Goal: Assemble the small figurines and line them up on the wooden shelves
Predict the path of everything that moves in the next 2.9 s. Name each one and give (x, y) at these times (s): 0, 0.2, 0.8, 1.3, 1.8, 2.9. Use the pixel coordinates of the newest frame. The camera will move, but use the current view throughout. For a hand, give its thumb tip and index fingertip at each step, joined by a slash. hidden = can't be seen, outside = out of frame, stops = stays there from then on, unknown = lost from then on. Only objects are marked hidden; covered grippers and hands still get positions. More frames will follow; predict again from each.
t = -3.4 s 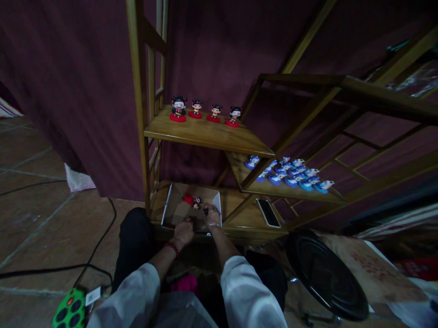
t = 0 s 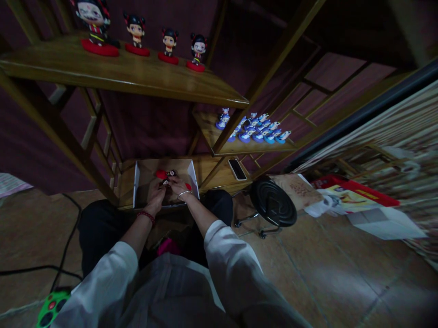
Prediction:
small black-haired figurine: (164, 183) (164, 184) (161, 183) (156, 184) stops
left hand: (167, 185)/(167, 182) (168, 185)/(168, 182) (166, 185)/(164, 180) (159, 186)/(158, 181) stops

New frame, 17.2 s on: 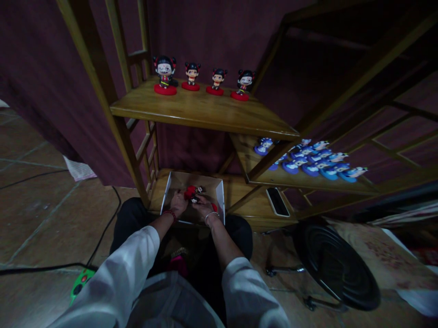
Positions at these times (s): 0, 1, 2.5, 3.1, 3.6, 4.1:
small black-haired figurine: (194, 200) (201, 192) (202, 201) stops
round red figurine base: (190, 191) (188, 190) (186, 202) stops
left hand: (186, 200)/(188, 194) (189, 198)/(188, 184) (192, 216)/(190, 191) stops
right hand: (193, 204)/(194, 196) (196, 197)/(201, 190) (197, 206)/(204, 195) stops

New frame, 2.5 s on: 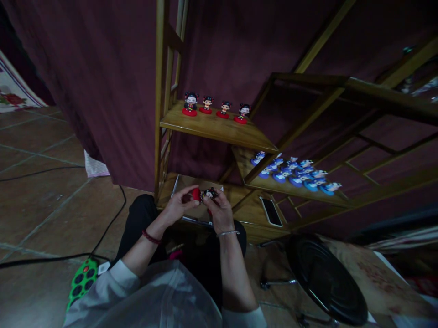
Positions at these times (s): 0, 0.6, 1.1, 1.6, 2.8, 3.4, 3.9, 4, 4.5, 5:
left hand: (201, 203)/(199, 187) (199, 201)/(201, 186) (199, 200)/(200, 187) (199, 200)/(200, 188) (199, 198)/(202, 195) (198, 198)/(201, 195) (196, 197)/(199, 198) (196, 197)/(198, 199) (195, 198)/(198, 196) (197, 200)/(198, 192)

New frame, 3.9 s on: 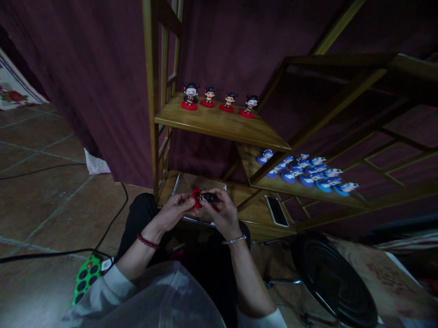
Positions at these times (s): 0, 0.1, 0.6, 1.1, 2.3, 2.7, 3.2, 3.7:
small black-haired figurine: (208, 198) (207, 197) (205, 196) (205, 195) (208, 193) (208, 186) (208, 183) (210, 178)
round red figurine base: (196, 199) (195, 198) (194, 198) (195, 198) (198, 196) (198, 192) (201, 189) (205, 187)
left hand: (197, 201)/(200, 201) (197, 201)/(199, 202) (195, 201)/(198, 199) (198, 204)/(198, 194) (204, 203)/(201, 192) (203, 197)/(202, 183) (208, 197)/(206, 183) (213, 194)/(210, 179)
right hand: (202, 202)/(206, 194) (202, 202)/(206, 194) (199, 200)/(205, 193) (200, 199)/(206, 193) (203, 196)/(208, 190) (205, 193)/(208, 180) (209, 187)/(211, 171) (212, 184)/(213, 169)

